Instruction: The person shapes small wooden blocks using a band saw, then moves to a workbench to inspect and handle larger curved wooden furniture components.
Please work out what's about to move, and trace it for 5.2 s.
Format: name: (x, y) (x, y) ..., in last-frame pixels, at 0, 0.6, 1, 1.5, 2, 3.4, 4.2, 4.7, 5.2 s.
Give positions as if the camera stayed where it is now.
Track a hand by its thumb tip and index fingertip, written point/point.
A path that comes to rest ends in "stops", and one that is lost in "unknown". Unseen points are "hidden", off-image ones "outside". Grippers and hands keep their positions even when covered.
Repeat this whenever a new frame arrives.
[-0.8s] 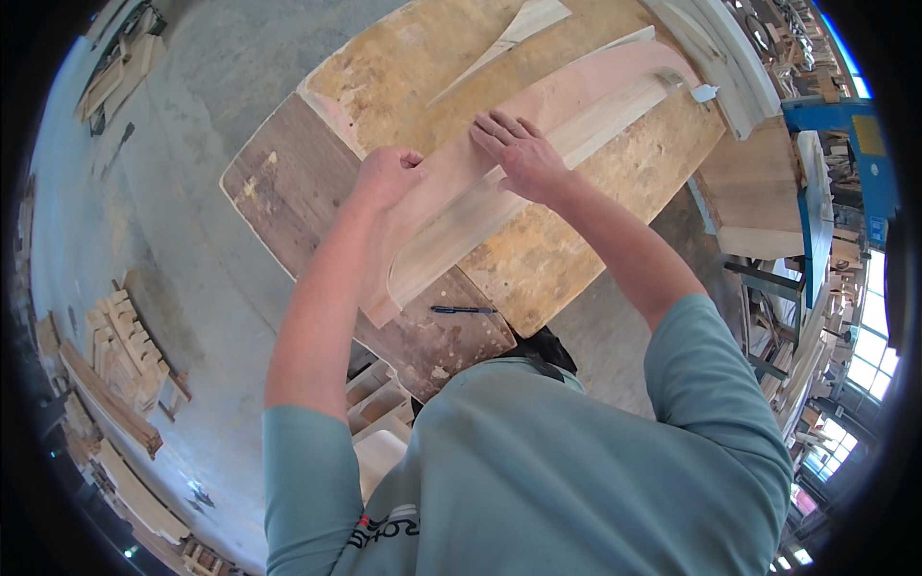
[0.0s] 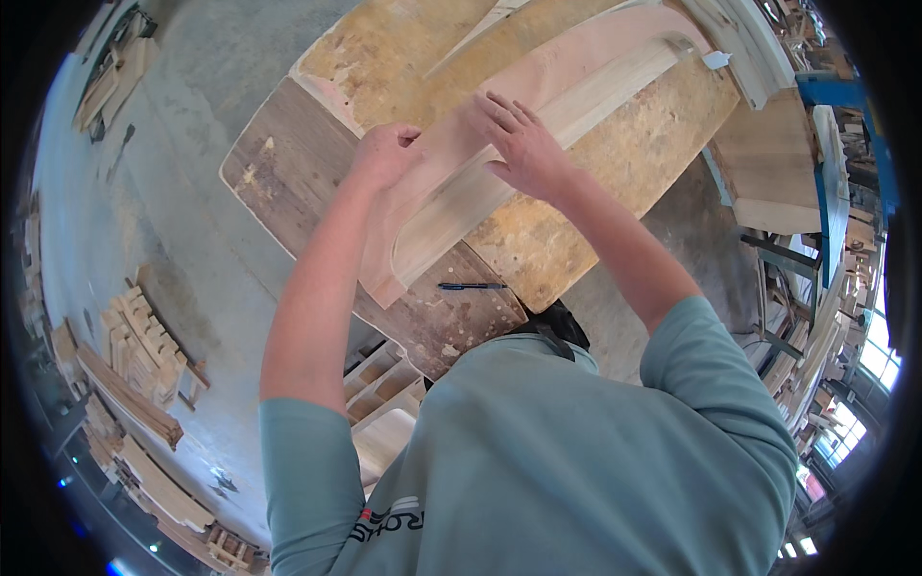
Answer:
long curved pinkish wooden template: (464, 128) (458, 123) (449, 118) (439, 109) (449, 86) (458, 99) (466, 107) (463, 102) (474, 86)
small pale wooden block: hidden hidden hidden (407, 225) (407, 225) (407, 225) (400, 226) (411, 216) (462, 238)
left hand: (421, 151)/(417, 135) (415, 150)/(407, 136) (423, 112)/(402, 121) (397, 93)/(378, 112) (383, 80)/(372, 90) (369, 137)/(353, 121) (346, 234)/(355, 224) (341, 224)/(348, 217) (325, 270)/(318, 266)
right hand: (494, 158)/(473, 111) (541, 250)/(552, 221) (535, 251)/(545, 224) (560, 261)/(570, 253) (564, 284)/(573, 273) (524, 311)/(525, 301) (388, 243)/(416, 221) (394, 236)/(419, 215) (453, 258)/(444, 237)

